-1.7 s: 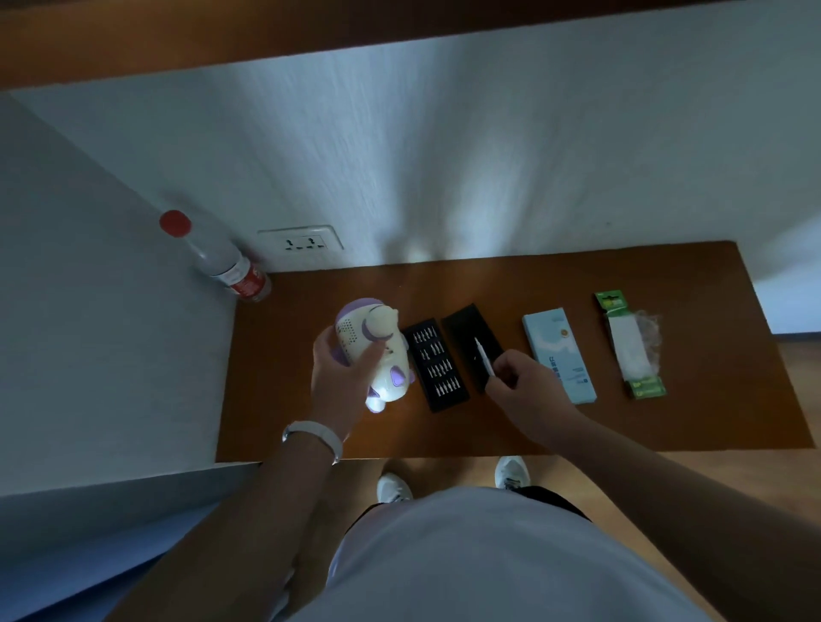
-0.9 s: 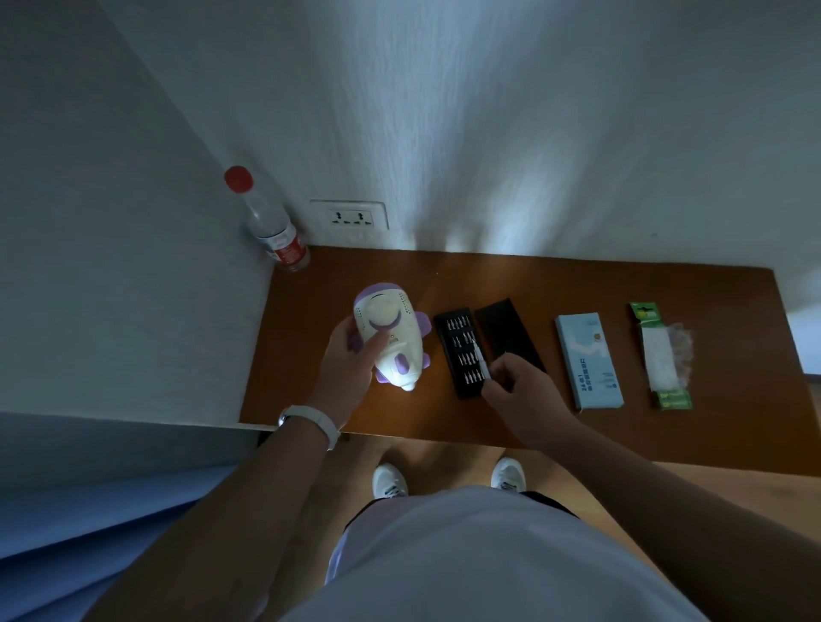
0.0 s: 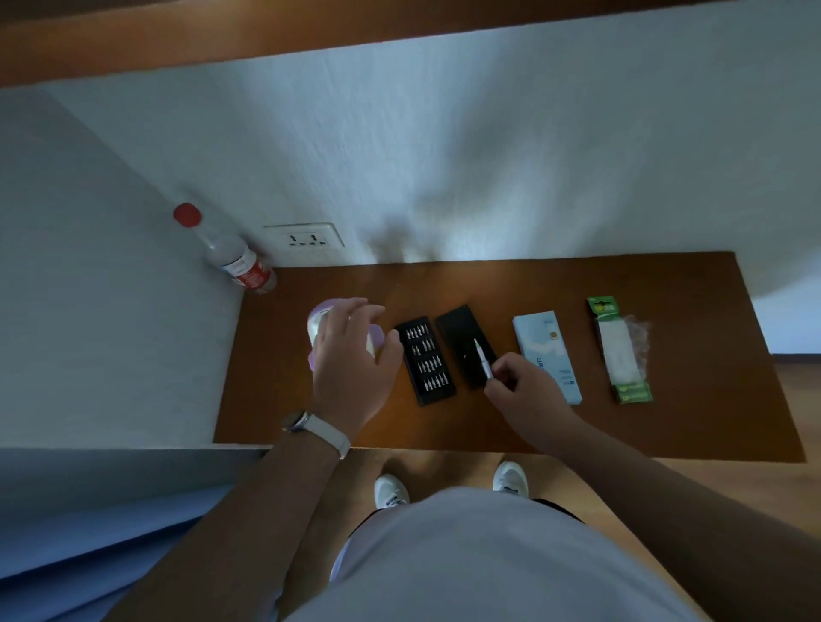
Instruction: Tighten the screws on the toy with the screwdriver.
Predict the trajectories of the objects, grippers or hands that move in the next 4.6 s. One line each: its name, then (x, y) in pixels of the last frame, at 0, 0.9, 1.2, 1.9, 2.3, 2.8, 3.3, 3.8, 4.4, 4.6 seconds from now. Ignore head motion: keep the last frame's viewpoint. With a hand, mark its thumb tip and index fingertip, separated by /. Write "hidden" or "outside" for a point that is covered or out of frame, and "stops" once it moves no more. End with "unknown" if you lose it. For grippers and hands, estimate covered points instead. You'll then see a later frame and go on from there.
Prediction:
white and purple toy: (328, 327) (328, 327) (328, 327) (328, 327) (328, 327) (328, 327) (328, 327) (328, 327) (344, 348) (345, 348)
silver screwdriver: (485, 363) (602, 373) (619, 376) (609, 366) (551, 324) (444, 328) (393, 335) (361, 336) (358, 342) (367, 345)
left hand: (389, 332)/(379, 313) (471, 349)/(457, 351) (467, 344)/(457, 348) (517, 313)/(523, 319) (508, 279)/(525, 281) (425, 292)/(439, 297) (381, 300)/(391, 303) (333, 315)/(340, 315) (324, 345)/(318, 332) (327, 342)/(328, 327)
right hand: (486, 381)/(490, 386) (600, 391)/(606, 394) (619, 397)/(625, 401) (604, 378)/(612, 386) (555, 344)/(553, 352) (443, 350)/(447, 358) (394, 353)/(393, 362) (358, 351)/(357, 357) (361, 363)/(356, 367) (369, 368)/(368, 373)

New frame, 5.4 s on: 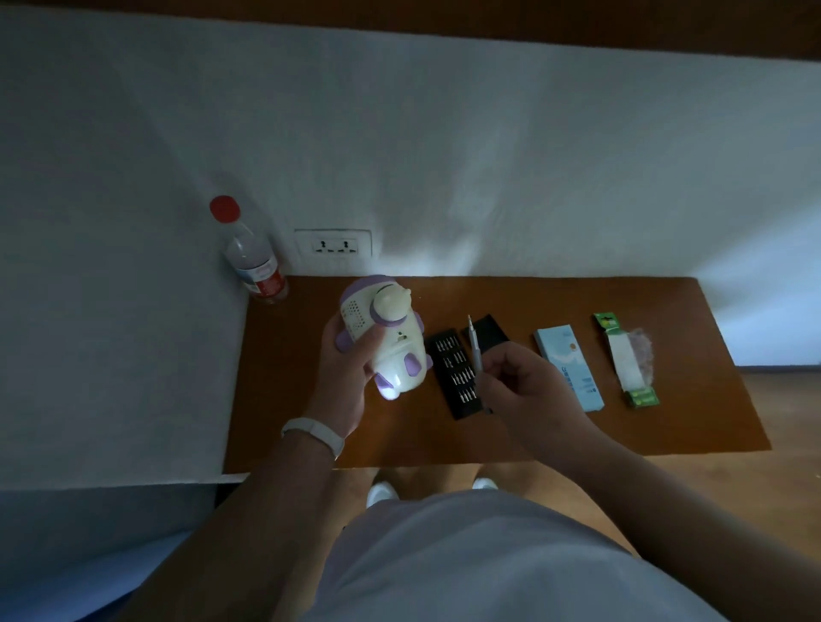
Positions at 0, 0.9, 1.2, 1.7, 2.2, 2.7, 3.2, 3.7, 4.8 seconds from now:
white and purple toy: (385, 336) (350, 279) (337, 262) (287, 277) (288, 296) (318, 297) (328, 279) (371, 258) (458, 216)
silver screwdriver: (476, 353) (533, 308) (570, 298) (610, 282) (592, 301) (561, 300) (558, 279) (617, 263) (693, 222)
left hand: (385, 329)/(364, 306) (359, 263)/(272, 221) (367, 251)/(224, 191) (343, 280)/(92, 189) (375, 308)/(70, 193) (391, 314)/(145, 195) (416, 292)/(159, 156) (454, 259)/(220, 118) (549, 211)/(363, 101)
right hand: (475, 377)/(475, 380) (550, 344)/(559, 347) (604, 331)/(584, 333) (651, 312)/(582, 306) (628, 332)/(564, 317) (565, 336)/(554, 327) (541, 310)/(555, 292) (601, 301)/(574, 274) (682, 252)/(689, 242)

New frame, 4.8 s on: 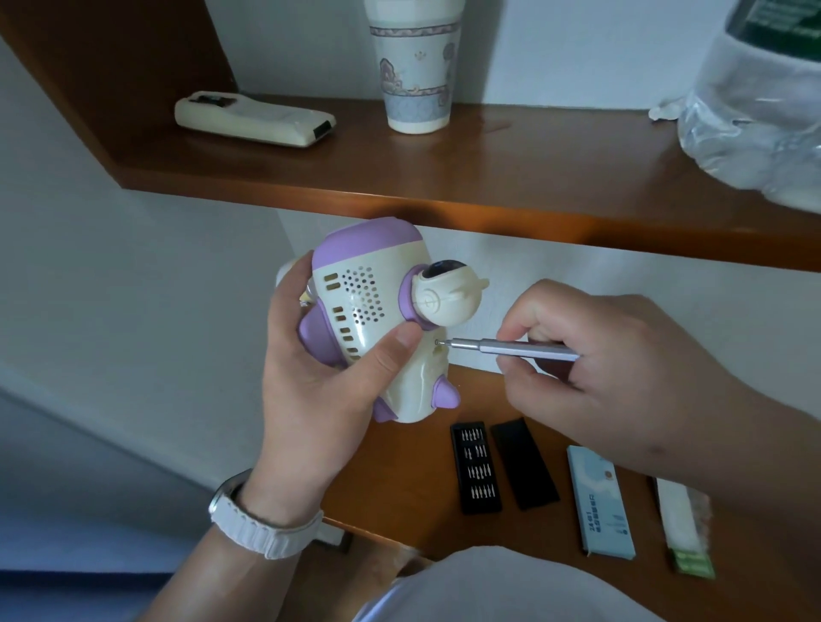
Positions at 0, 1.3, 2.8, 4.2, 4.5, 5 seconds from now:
white and purple toy: (382, 318) (367, 332) (384, 348) (369, 361) (363, 362) (352, 365)
silver screwdriver: (513, 348) (498, 358) (503, 369) (459, 374) (446, 374) (430, 376)
left hand: (407, 324)/(329, 253) (388, 333)/(312, 266) (403, 341)/(338, 281) (387, 355)/(342, 308) (377, 358)/(333, 312) (367, 366)/(336, 323)
right hand: (504, 366)/(511, 361) (489, 373)/(489, 364) (487, 382)/(504, 385) (442, 378)/(453, 383) (423, 370)/(451, 393) (414, 371)/(431, 380)

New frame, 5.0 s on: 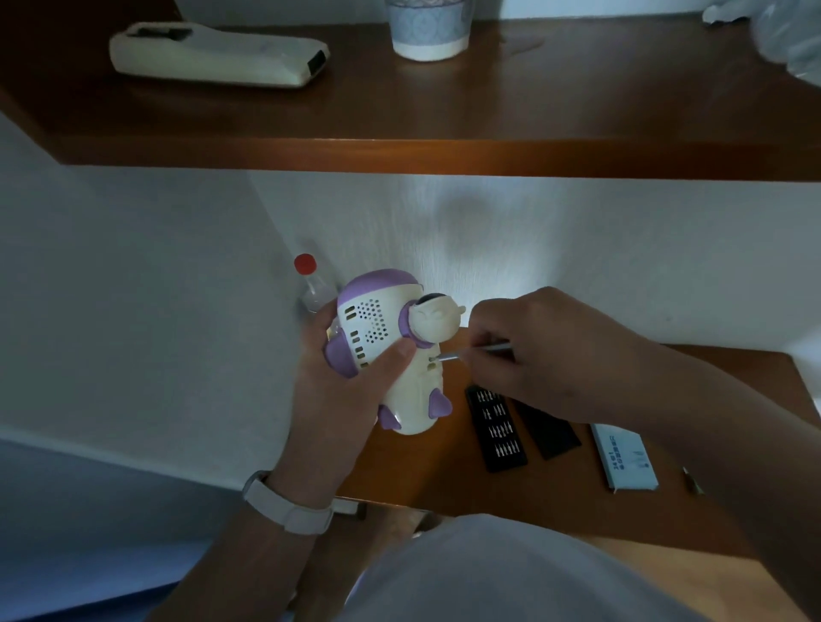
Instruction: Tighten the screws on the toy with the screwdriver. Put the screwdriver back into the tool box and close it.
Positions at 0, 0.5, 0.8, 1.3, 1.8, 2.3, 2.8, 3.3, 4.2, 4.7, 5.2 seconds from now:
white and purple toy: (393, 350) (395, 365) (411, 386) stops
silver screwdriver: (480, 350) (472, 369) (477, 390) (489, 427) (471, 423) (440, 402) (472, 393) (532, 403) (552, 395) (492, 435) (479, 425)
left hand: (407, 348)/(360, 304) (399, 356)/(370, 330) (407, 377)/(395, 367) (405, 386)/(402, 380) (382, 386)/(380, 383) (408, 401)/(413, 391) (473, 401)/(490, 392) (525, 384)/(536, 387) (544, 407)/(558, 398) (489, 424)/(491, 424) (479, 418)/(475, 419)
right hand: (463, 348)/(479, 354) (469, 376)/(477, 392) (483, 401)/(481, 421) (492, 441)/(488, 460) (475, 437)/(472, 458) (447, 414)/(439, 435) (479, 404)/(477, 436) (558, 368)/(550, 376) (557, 372)/(559, 377) (538, 405)/(535, 404) (502, 407)/(500, 413)

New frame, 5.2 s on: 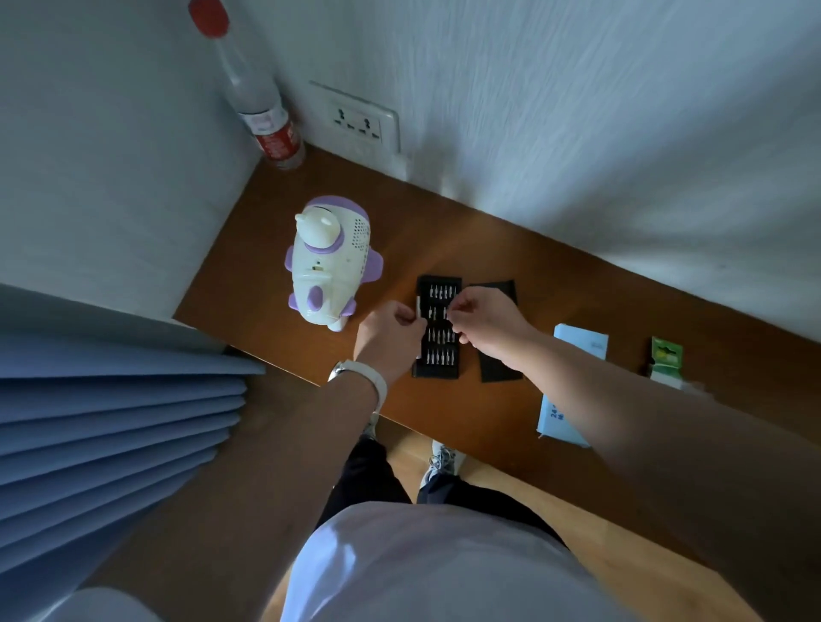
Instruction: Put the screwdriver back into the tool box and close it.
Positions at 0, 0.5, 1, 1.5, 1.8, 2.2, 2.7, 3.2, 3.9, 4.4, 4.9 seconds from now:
silver screwdriver: (418, 323) (422, 320) (422, 330) (422, 324) (427, 330) (416, 312) (402, 300) (394, 301) (459, 290) (495, 281) (551, 298)
black tool box tray with bits: (439, 327) (439, 327) (439, 327) (438, 325) (444, 327) (436, 304) (424, 289) (417, 292) (488, 285) (519, 260) (565, 243)
black tool box cover: (496, 339) (496, 339) (496, 339) (496, 339) (496, 339) (496, 339) (499, 322) (497, 339) (584, 352) (680, 362) (708, 409)
left hand: (422, 315)/(416, 315) (425, 316)/(415, 316) (420, 323)/(415, 315) (428, 324)/(415, 312) (435, 325)/(430, 309) (424, 302)/(421, 283) (399, 300)/(413, 272) (391, 300)/(406, 270) (459, 284)/(474, 256) (497, 271)/(500, 232) (553, 273)/(545, 224)
right hand: (452, 311)/(446, 317) (440, 310)/(444, 310) (439, 312)/(455, 304) (439, 310)/(458, 306) (444, 311)/(466, 306) (504, 300)/(510, 297) (475, 347)/(521, 321) (485, 351)/(492, 327) (612, 330)/(555, 327) (638, 404)/(667, 322) (679, 480)/(685, 357)

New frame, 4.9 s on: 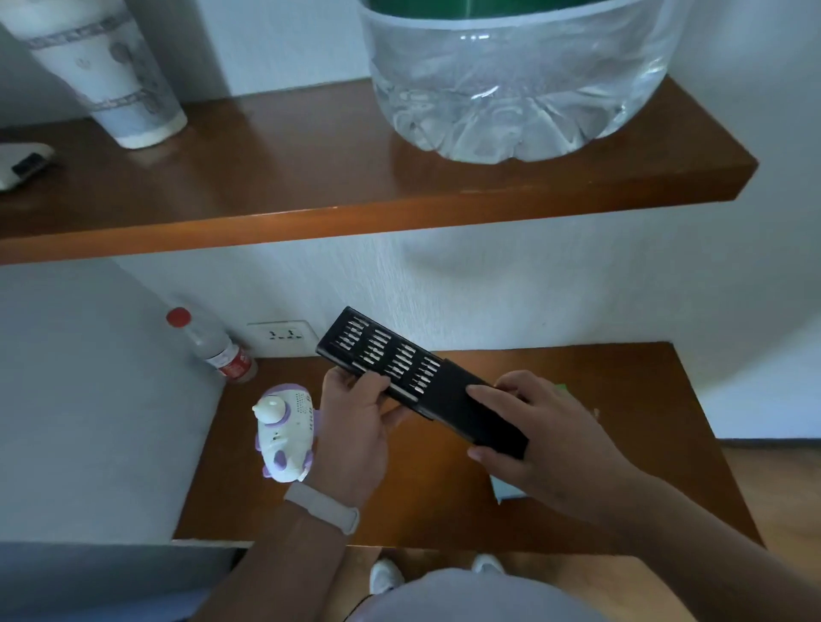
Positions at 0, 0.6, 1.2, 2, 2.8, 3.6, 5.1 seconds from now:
silver screwdriver: (395, 389) (424, 393) (401, 380) (416, 411) hidden (431, 417) (417, 408)
black tool box tray with bits: (384, 359) (406, 361) (411, 358) (399, 388) (419, 405) (434, 391) (401, 386)
black tool box cover: (475, 409) (509, 412) (485, 397) (511, 390) (494, 408) (528, 404) (501, 370)
left hand: (387, 375)/(375, 353) (408, 380)/(396, 355) (427, 384)/(415, 354) (381, 378)/(373, 355) (417, 384)/(434, 368) (382, 374)/(385, 365) (361, 367)/(365, 360)
right hand: (475, 452)/(468, 388) (514, 459)/(503, 398) (490, 436)/(482, 383) (521, 416)/(506, 353) (507, 406)/(525, 374) (570, 375)/(564, 374) (534, 338)/(537, 338)

